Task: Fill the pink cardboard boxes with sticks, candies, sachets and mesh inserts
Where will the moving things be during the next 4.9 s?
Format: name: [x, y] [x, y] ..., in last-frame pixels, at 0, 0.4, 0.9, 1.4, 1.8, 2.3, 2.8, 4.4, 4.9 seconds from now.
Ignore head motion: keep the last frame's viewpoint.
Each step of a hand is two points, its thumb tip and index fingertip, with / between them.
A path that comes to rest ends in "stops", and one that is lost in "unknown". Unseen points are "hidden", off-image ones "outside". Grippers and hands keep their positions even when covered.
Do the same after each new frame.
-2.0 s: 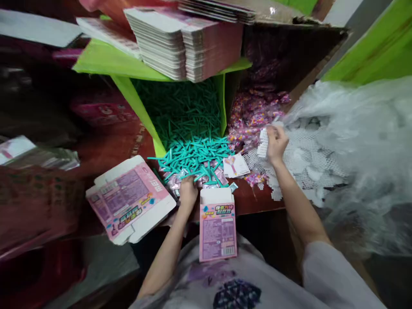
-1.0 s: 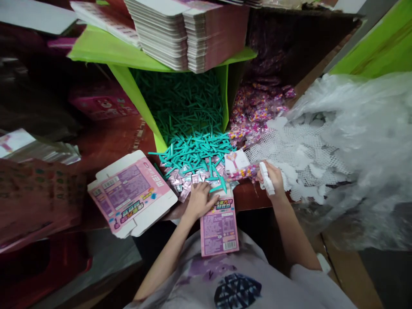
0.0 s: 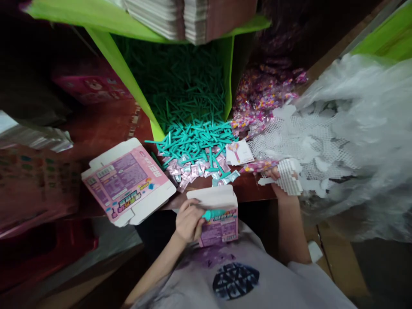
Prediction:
pink cardboard box: [217, 219] [220, 221] [220, 218] [217, 220] [215, 220] [215, 221] [216, 225] [199, 234] hidden
white plastic mesh insert: [288, 177] [293, 181] [240, 174] [235, 180] [228, 177] [215, 192] hidden hidden hidden
bag of colorful candies: [260, 167] [263, 168] [211, 172] [209, 190] hidden hidden hidden hidden hidden
teal plastic stick: [213, 215] [221, 204] hidden hidden hidden hidden hidden hidden hidden
left hand: [204, 220]/[210, 215] [210, 213]/[215, 208] [210, 190]/[199, 171] [207, 189]/[211, 186] [203, 191]/[204, 200] [194, 199]/[195, 192] [205, 218]/[196, 205] [165, 277]/[162, 265] unknown
right hand: [287, 163]/[282, 172] [294, 168]/[289, 176] [236, 162]/[233, 172] [245, 180]/[228, 169] [231, 174]/[226, 163] [218, 186]/[207, 183] [209, 217]/[206, 213] unknown

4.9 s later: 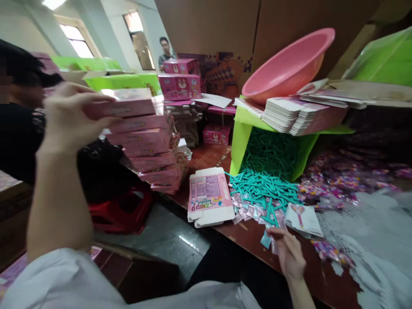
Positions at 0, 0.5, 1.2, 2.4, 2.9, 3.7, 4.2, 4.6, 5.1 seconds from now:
pink cardboard box: [119, 105] [134, 101] hidden hidden hidden hidden hidden hidden hidden
pink cardboard box: [210, 196] [210, 194] [257, 244] [255, 276] [261, 271] [266, 280] stops
white card with pink picture: hidden hidden [306, 212] [306, 212] [306, 214] [322, 211] [317, 212] [283, 242] hidden
right hand: [284, 235]/[273, 230] [227, 199]/[230, 197] [274, 234]/[276, 215] [295, 231]/[290, 230] [314, 221]/[322, 222] [339, 223]/[337, 224] [335, 227]/[331, 226] [297, 248]/[294, 244] [333, 222]/[349, 212]

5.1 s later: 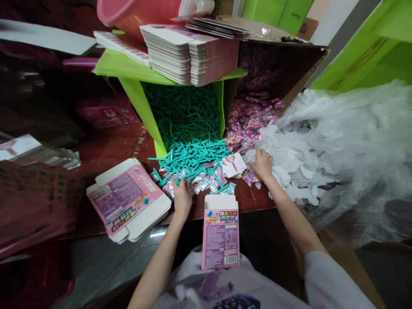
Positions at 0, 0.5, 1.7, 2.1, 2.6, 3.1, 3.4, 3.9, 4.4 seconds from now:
teal plastic stick: [184, 179] [216, 201] hidden hidden hidden hidden hidden hidden hidden
bag of colorful candies: hidden hidden [193, 188] [206, 198] [205, 191] [215, 203] hidden hidden hidden
white plastic mesh insert: hidden [252, 154] [228, 176] [228, 177] [222, 194] [225, 203] hidden hidden hidden
left hand: [190, 183]/[191, 182] [213, 203]/[212, 202] [187, 192]/[189, 189] [195, 188]/[199, 181] [197, 179]/[198, 176] [213, 188]/[216, 188] [223, 201]/[219, 206] [205, 217]/[211, 222] [205, 216]/[206, 211]
right hand: [251, 161]/[257, 149] [246, 152]/[255, 137] [236, 172]/[237, 163] [236, 184]/[241, 180] [230, 201]/[230, 196] [230, 196]/[227, 197] [229, 200]/[227, 201] [238, 203]/[232, 200] [229, 212]/[227, 212]

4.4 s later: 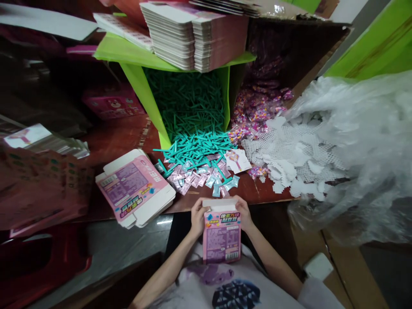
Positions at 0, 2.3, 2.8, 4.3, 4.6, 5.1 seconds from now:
pink cardboard box: [135, 187] [155, 192] [211, 214] [205, 222] [224, 219] [215, 207]
white card with pink picture: [238, 160] [238, 160] [238, 160] [237, 161] [239, 159] [234, 185]
left hand: [209, 207]/[209, 201] [113, 195]/[103, 187] [190, 198]/[185, 182] [252, 239]/[242, 237] [256, 256]/[251, 250] [251, 238]/[247, 235]
right hand: [232, 204]/[230, 203] [180, 187]/[179, 178] [219, 192]/[220, 178] [244, 166]/[248, 165] [251, 162]/[250, 163] [243, 187]/[242, 185]

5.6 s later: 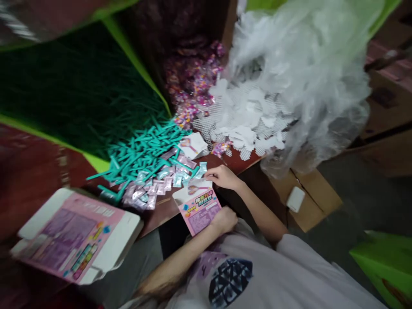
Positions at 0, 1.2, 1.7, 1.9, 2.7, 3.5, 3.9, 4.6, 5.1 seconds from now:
pink cardboard box: [200, 209] [203, 215] [203, 215] [203, 215] [203, 215] [205, 217] [206, 218] [207, 216] [203, 219]
teal plastic stick: hidden hidden [152, 178] [145, 182] [160, 183] [201, 188] [198, 187] [198, 189] hidden
bag of colorful candies: [221, 149] [221, 149] [217, 152] [219, 151] [243, 162] [245, 179] [243, 187] [257, 185] [236, 202]
white plastic mesh insert: hidden hidden hidden hidden hidden [245, 152] [231, 162] [226, 163] [218, 177]
left hand: [234, 224]/[231, 224] [144, 172]/[146, 170] [160, 183]/[157, 183] [152, 181]/[152, 183] [176, 184]/[172, 183] [196, 191]/[194, 194] [193, 189]/[193, 188] [194, 190]/[194, 191] [190, 193]/[194, 188]
right hand: [205, 179]/[203, 179] [230, 142]/[229, 136] [217, 156]/[212, 149] [220, 150]/[214, 147] [232, 146]/[235, 144] [242, 160]/[250, 155] [233, 171]/[236, 165] [257, 164]/[257, 168] [229, 177]/[234, 183]

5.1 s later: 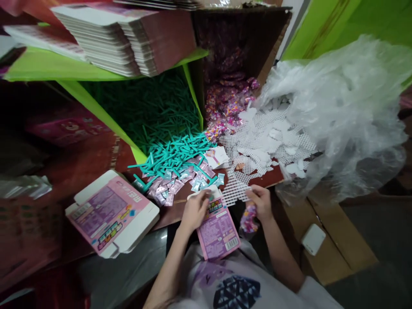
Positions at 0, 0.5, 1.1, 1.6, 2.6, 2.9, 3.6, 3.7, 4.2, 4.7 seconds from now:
pink cardboard box: [216, 225] [211, 228] [211, 228] [211, 228] [215, 226] [213, 229] [211, 229] [212, 229] [208, 229] [207, 230]
bag of colorful candies: [248, 218] [228, 209] [213, 198] [223, 180] [219, 194] [216, 198] hidden hidden hidden hidden
white plastic mesh insert: [236, 189] [204, 183] [193, 187] [205, 187] [207, 195] hidden hidden hidden hidden hidden
left hand: [208, 197]/[211, 194] [193, 195]/[198, 186] [190, 196]/[183, 192] [196, 195]/[199, 187] [204, 196]/[200, 187] [203, 197]/[204, 196] [198, 199]/[201, 204] [199, 200]/[202, 208] [193, 206]/[201, 206] [194, 209]/[187, 198]
right hand: [247, 191]/[251, 198] [213, 184]/[218, 189] [210, 192]/[210, 191] [230, 173]/[230, 173] [221, 185]/[220, 186] [216, 191]/[217, 195] [209, 196]/[208, 198] [207, 203]/[209, 206] [225, 192]/[224, 184] [223, 199]/[220, 193]

